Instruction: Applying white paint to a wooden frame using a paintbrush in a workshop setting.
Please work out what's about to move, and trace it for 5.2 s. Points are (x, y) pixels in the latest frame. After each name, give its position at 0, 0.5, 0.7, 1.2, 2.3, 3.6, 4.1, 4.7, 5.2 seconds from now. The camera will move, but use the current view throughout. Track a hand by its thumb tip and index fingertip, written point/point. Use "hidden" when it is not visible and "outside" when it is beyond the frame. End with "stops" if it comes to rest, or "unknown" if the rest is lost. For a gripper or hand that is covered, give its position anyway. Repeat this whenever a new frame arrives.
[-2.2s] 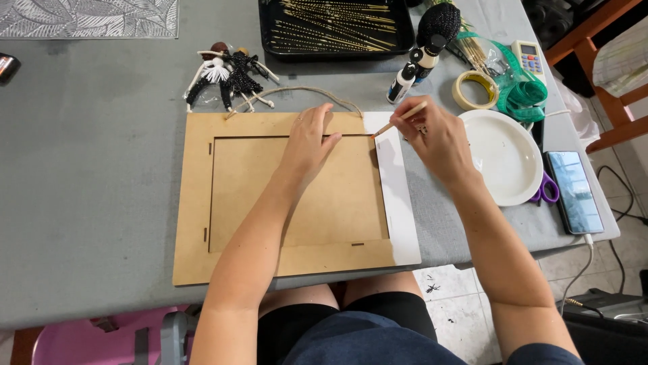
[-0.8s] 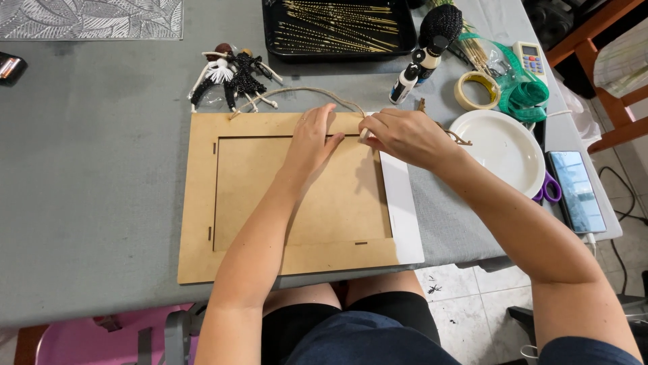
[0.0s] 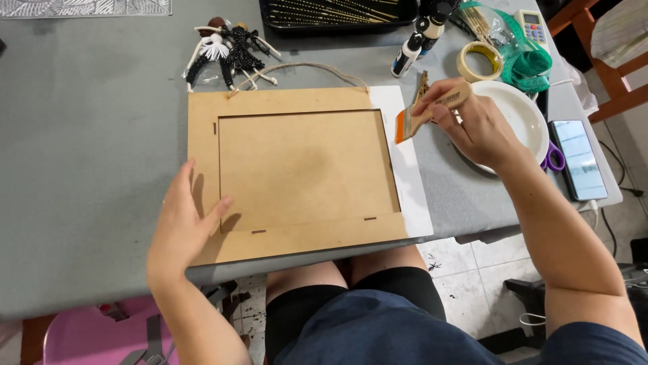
wooden frame with twine hanger: (307, 170) (314, 176) (326, 174) (330, 178) (324, 179) (327, 178) stops
flat paintbrush with orange bristles: (429, 113) (511, 144) (524, 172) (594, 151) (548, 123) (371, 77) (369, 75) (392, 67) (394, 60)
left hand: (234, 199)/(192, 162) (231, 237)/(207, 201) (256, 240)/(220, 202) (249, 157)/(228, 121) (263, 111)/(250, 86) stops
right hand: (433, 102)/(429, 96) (559, 139)/(535, 127) (578, 179)/(549, 166) (628, 151)/(609, 140) (562, 114)/(547, 114) (373, 65)/(374, 62) (369, 68)/(372, 63) (392, 60)/(395, 56) (393, 52)/(394, 48)

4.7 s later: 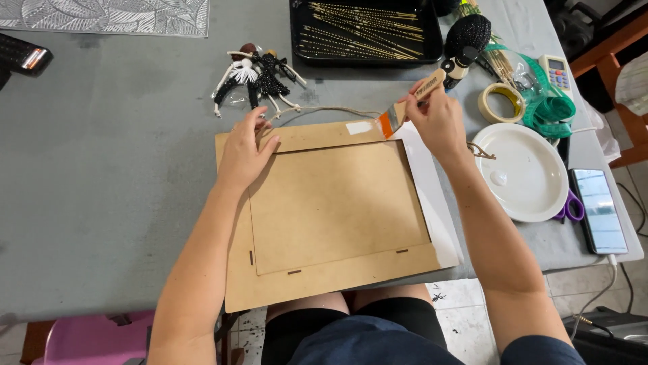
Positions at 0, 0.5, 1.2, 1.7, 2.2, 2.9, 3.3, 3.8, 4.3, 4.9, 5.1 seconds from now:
flat paintbrush with orange bristles: (410, 104) (413, 99) (441, 91) (408, 76) (395, 77) (395, 78) (530, 93) (556, 166) (561, 161) (411, 80) (402, 80)
left hand: (278, 138)/(266, 111) (279, 138)/(266, 110) (303, 150)/(302, 145) (327, 186)/(330, 170) (326, 187)/(328, 174) (323, 186)/(327, 175) (321, 185)/(323, 176) (324, 187)/(332, 170) stops
right hand: (411, 98)/(414, 94) (412, 92)/(414, 88) (447, 78)/(450, 81) (405, 64)/(420, 66) (388, 67)/(404, 62) (389, 68)/(405, 67) (539, 77)/(563, 72) (554, 153)/(580, 157) (568, 150)/(591, 160) (410, 69)/(427, 72) (397, 71)/(417, 75)

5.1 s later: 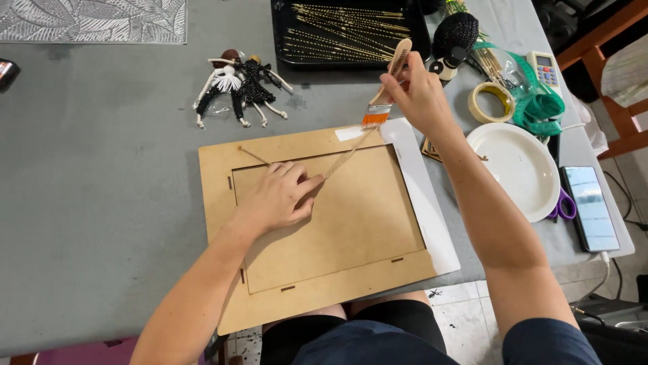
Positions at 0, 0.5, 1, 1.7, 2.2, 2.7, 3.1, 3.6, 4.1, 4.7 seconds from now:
flat paintbrush with orange bristles: (389, 84) (392, 85) (397, 88) (388, 87) (394, 82) (397, 84) (398, 85) (403, 84) (405, 83) (391, 86)
right hand: (383, 76)/(403, 79) (388, 79)/(405, 81) (392, 83)/(409, 82) (383, 79)/(403, 81) (390, 73)/(409, 77) (394, 76)/(411, 79) (394, 76)/(411, 77) (398, 77)/(415, 78) (401, 76)/(418, 78) (387, 78)/(405, 80)

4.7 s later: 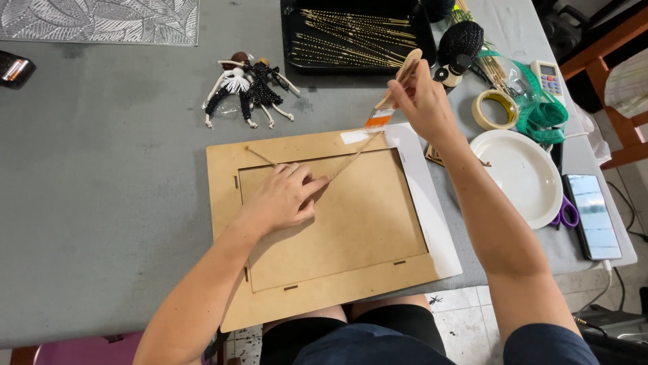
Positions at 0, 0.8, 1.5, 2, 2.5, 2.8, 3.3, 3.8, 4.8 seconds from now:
flat paintbrush with orange bristles: (395, 90) (383, 90) (380, 91) (369, 93) (367, 94) (371, 91) (374, 94) (381, 91) (396, 96)
right hand: (391, 83)/(410, 85) (379, 82)/(401, 85) (376, 84)/(396, 84) (365, 88)/(383, 86) (363, 90)/(379, 83) (367, 87)/(385, 82) (370, 88)/(389, 86) (379, 81)/(393, 80) (398, 87)/(414, 89)

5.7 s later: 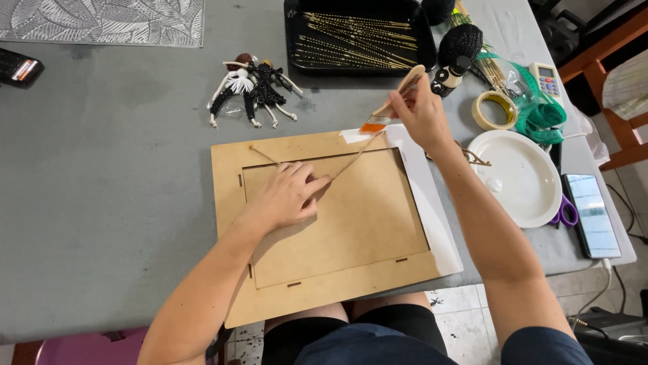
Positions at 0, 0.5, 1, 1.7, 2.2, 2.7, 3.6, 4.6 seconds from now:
flat paintbrush with orange bristles: (393, 101) (408, 97) (426, 107) (427, 119) (433, 116) (433, 121) (371, 152) (380, 149)
left hand: (311, 198)/(329, 180) (312, 200)/(329, 182) (313, 202)/(330, 179) (313, 202)/(330, 179) (313, 202)/(328, 180) (318, 173)/(321, 159) (369, 113)/(367, 120) (368, 113)/(365, 121)
right hand: (392, 93)/(406, 94) (407, 86)/(427, 86) (436, 93)/(442, 92) (433, 106)/(438, 104) (440, 102)/(447, 101) (444, 117)/(439, 125) (366, 166)/(361, 155) (374, 163)/(369, 150)

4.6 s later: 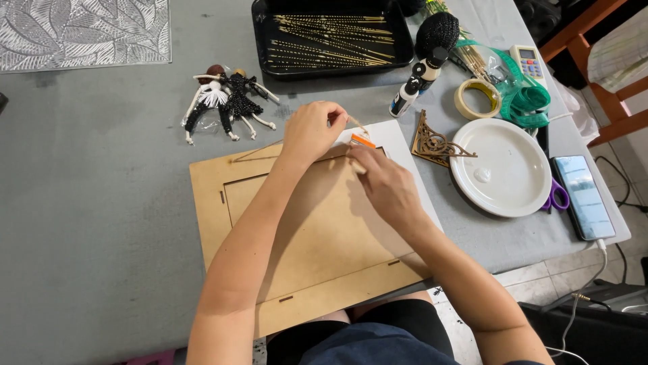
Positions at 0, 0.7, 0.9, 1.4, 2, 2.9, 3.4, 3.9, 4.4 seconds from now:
flat paintbrush with orange bristles: (359, 153) (381, 126) (382, 126) (381, 123) (376, 123) (381, 128) (381, 132) (378, 128) (394, 122)
left hand: (344, 117)/(343, 125) (343, 108)/(343, 111) stops
right hand: (355, 169)/(348, 156) (380, 125)/(381, 121) (384, 123)/(383, 119) (382, 120)/(386, 121) (376, 118)/(382, 118) (381, 125)/(385, 126) (382, 130)/(386, 129) (379, 129)/(381, 128) (390, 121)/(395, 118)

